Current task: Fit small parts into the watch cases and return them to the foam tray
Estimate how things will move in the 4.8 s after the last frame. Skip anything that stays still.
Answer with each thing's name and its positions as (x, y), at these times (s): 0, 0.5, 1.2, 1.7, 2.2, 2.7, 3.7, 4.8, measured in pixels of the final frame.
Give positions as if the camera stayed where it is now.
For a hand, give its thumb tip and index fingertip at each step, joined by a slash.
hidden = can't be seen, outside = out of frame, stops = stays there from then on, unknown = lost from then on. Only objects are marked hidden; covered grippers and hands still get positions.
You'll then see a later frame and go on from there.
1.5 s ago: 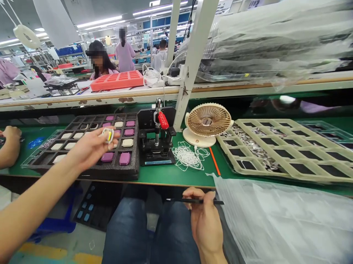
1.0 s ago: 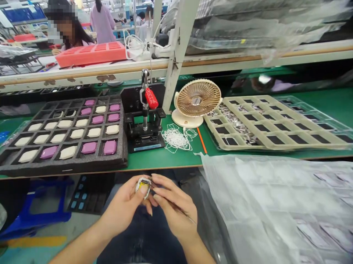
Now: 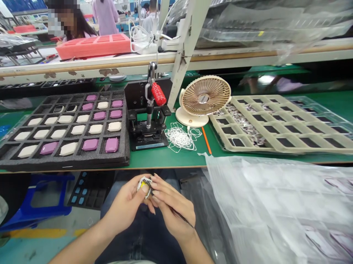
white watch case with yellow strip: (145, 187) (144, 186) (143, 179) (149, 186) (157, 192) (156, 193) (159, 215) (141, 263)
black tweezers: (176, 213) (175, 216) (195, 180) (209, 154) hidden hidden hidden outside
left hand: (151, 184)/(156, 179) (150, 185)/(154, 178) (145, 176)/(150, 174) (154, 184)/(156, 181) (161, 193)/(162, 187) (159, 193)/(162, 190) (162, 221)/(162, 197) outside/(149, 231)
right hand: (157, 198)/(154, 195) (158, 201)/(150, 198) (183, 170)/(183, 163) (206, 144)/(192, 144) (234, 108)/(241, 107) (245, 134)/(251, 127) (172, 206)/(157, 210) (152, 247)/(140, 257)

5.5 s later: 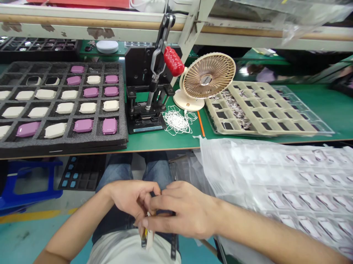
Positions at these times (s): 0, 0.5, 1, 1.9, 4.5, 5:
white watch case with yellow strip: (147, 233) (151, 206) (168, 206) (177, 202) hidden hidden
black tweezers: (174, 242) (179, 226) (188, 240) outside hidden hidden
left hand: (140, 233)/(153, 203) (151, 205)/(152, 179) (173, 207)/(161, 180) (180, 205)/(176, 195) unknown
right hand: (157, 224)/(145, 222) (164, 217)/(150, 192) (170, 215)/(169, 197) outside unknown

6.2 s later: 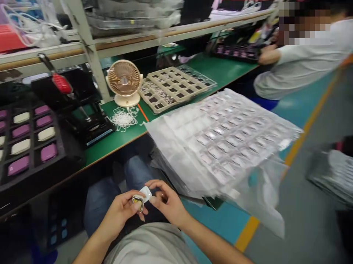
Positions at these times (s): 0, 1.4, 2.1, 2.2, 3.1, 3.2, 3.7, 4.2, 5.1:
white watch case with yellow strip: (138, 202) (117, 179) (114, 177) (114, 177) (105, 160) (108, 146) (104, 138) (99, 144) hidden
white watch back cover: (146, 194) (119, 178) (115, 177) (114, 177) (105, 158) (107, 145) (104, 137) (99, 144) hidden
closed white watch case: hidden hidden hidden hidden hidden hidden (88, 126) (95, 128) (34, 117)
left hand: (143, 203)/(148, 198) (118, 184)/(114, 173) (114, 178)/(112, 171) (112, 175)/(112, 171) (103, 160)/(107, 153) (104, 147)/(107, 143) (103, 140)/(105, 135) (99, 150)/(99, 140) unknown
right hand: (149, 196)/(149, 190) (125, 184)/(117, 179) (125, 183)/(115, 178) (122, 182)/(116, 175) (106, 135)/(113, 147) (94, 113)/(96, 110) (66, 81)/(69, 82) (96, 128)/(87, 124) (26, 124)/(26, 114)

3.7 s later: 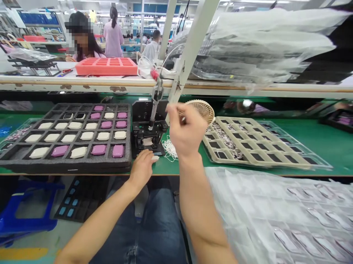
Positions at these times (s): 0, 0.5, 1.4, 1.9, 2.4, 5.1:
white watch case with yellow strip: (155, 158) (151, 164) hidden hidden (146, 142) hidden
white watch back cover: (155, 158) (151, 163) hidden hidden (146, 142) hidden
red-handled press lever: (154, 75) (154, 75) (154, 75) (154, 75) (157, 78) (162, 113)
closed white watch case: (147, 142) (148, 144) (127, 123) (117, 114) (111, 109) (111, 109)
white watch case with yellow strip: (80, 116) (80, 116) (80, 116) (80, 116) (80, 116) (139, 192)
left hand: (153, 160)/(157, 157) (148, 169)/(153, 160) unknown
right hand: (170, 113)/(166, 111) (149, 145)/(144, 138) (123, 127)/(125, 120) (101, 108)/(106, 104) (150, 67)/(163, 76) (168, 194)/(163, 191)

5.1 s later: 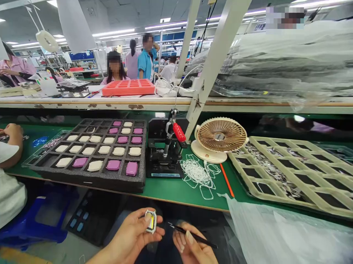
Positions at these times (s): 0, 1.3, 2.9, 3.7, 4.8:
black tweezers: (192, 235) (178, 250) hidden hidden (200, 263)
white watch case with yellow strip: (151, 221) (152, 220) (169, 246) (164, 239) (175, 247)
left hand: (152, 214)/(154, 212) (158, 219)/(159, 206) (175, 248)/(176, 241) (169, 245)/(168, 233) (178, 251)/(181, 246)
right hand: (187, 233)/(180, 226) (163, 234)/(160, 226) (272, 173)/(279, 170) (278, 171)/(284, 167) (188, 252)/(184, 250)

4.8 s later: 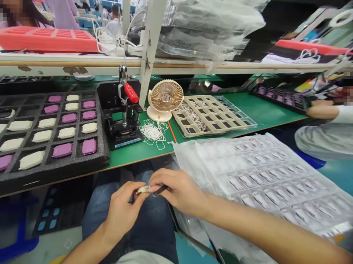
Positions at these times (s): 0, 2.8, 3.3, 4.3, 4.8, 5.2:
black tweezers: (160, 191) hidden hidden (167, 208) (155, 191) (164, 179)
white watch case with yellow strip: (143, 190) (162, 212) (167, 224) (145, 215) (140, 203) (130, 182)
white watch back cover: hidden hidden hidden (149, 203) (141, 194) (149, 181)
left hand: (146, 191)/(147, 188) (162, 213)/(163, 209) (171, 227)/(168, 218) (151, 215)/(152, 211) (143, 203)/(144, 201) (132, 181)/(133, 175)
right hand: (152, 188)/(149, 189) (229, 224)/(234, 223) (253, 235)/(257, 236) (152, 205)/(150, 203) (142, 198)/(140, 193) (151, 180)/(152, 177)

